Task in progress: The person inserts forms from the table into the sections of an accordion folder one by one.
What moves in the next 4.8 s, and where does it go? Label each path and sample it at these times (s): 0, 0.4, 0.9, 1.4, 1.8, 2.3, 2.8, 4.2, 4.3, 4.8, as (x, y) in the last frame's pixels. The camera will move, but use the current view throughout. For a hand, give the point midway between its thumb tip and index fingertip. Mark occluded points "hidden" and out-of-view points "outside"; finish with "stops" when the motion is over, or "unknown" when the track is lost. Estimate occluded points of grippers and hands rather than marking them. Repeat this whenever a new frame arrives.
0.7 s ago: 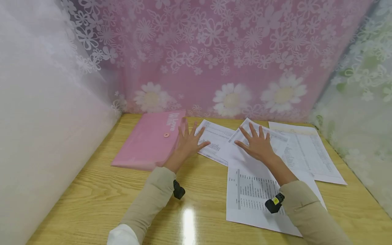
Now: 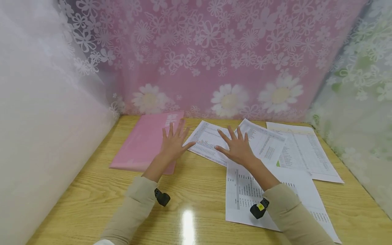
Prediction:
left hand: (196, 134) (184, 141) (181, 150) (177, 153) (172, 148) (166, 139) (162, 136) (141, 126) (139, 125) (135, 124)

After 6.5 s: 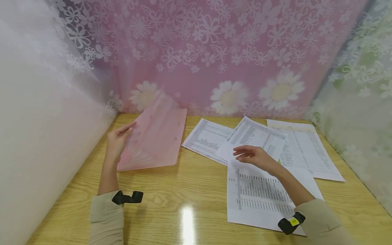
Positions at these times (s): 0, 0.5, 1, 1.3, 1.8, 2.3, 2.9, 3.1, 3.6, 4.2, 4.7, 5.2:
white form with a long gray table: (278, 195) (278, 195) (278, 195) (275, 194) (265, 184) (257, 177) (248, 167) (243, 162) (231, 149) (220, 136) (209, 126) (209, 122)
left hand: (138, 125) (138, 125) (138, 125) (138, 125) (138, 125) (138, 125) (140, 127) (142, 127) (145, 128) stops
right hand: (239, 154) (270, 159) (271, 164) (272, 162) (273, 160) (269, 160) (265, 153) (261, 150) (251, 140) (241, 128) (232, 119) (233, 116)

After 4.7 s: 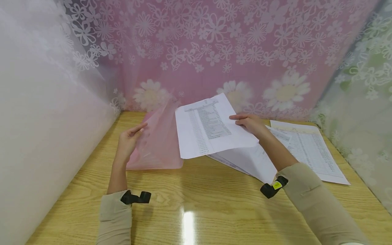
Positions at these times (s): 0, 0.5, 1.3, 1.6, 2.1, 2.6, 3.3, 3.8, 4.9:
pink accordion folder: (159, 140) (158, 138) (156, 139) (154, 140) (152, 144) (153, 146) stops
white form with a long gray table: (213, 127) (214, 123) (202, 123) (195, 121) (187, 120) (181, 121) (174, 123) (173, 122) (170, 124)
right hand: (236, 119) (237, 116) (226, 115) (220, 115) (213, 114) (205, 111) (193, 115) (193, 120) (186, 122)

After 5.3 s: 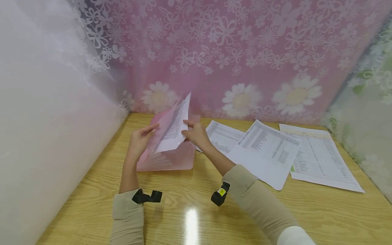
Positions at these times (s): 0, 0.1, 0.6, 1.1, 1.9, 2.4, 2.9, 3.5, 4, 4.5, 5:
right hand: (187, 126) (185, 126) (179, 130) (176, 133) (180, 132) (195, 128) (222, 128) (262, 136) (286, 152) (291, 164) (289, 167)

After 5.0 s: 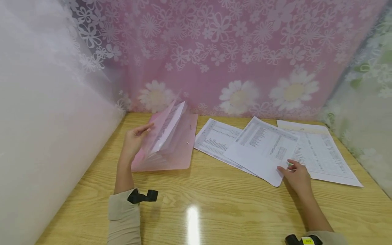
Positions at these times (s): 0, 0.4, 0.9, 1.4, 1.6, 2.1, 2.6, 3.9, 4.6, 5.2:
white form with a half-page table: (263, 149) (263, 150) (264, 151) (264, 150) (265, 150) (263, 150) (266, 148) (261, 144) (250, 142) (240, 134)
right hand: (286, 163) (287, 165) (288, 165) (291, 166) (291, 166) (289, 163) (291, 162) (286, 159) (278, 155) (269, 146)

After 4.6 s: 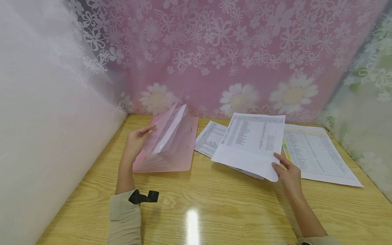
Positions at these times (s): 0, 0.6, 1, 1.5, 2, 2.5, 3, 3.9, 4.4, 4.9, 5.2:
pink accordion folder: (162, 145) (162, 145) (162, 145) (163, 145) (160, 146) (159, 146) (157, 147) (155, 148) stops
white form with a half-page table: (251, 144) (241, 135) (232, 129) (220, 125) (208, 125) (202, 127) (195, 128) (186, 129) (182, 130) (178, 131) (177, 130)
right hand: (278, 157) (269, 148) (260, 141) (247, 136) (235, 135) (229, 135) (223, 132) (206, 130) (199, 130) (192, 131) (190, 132)

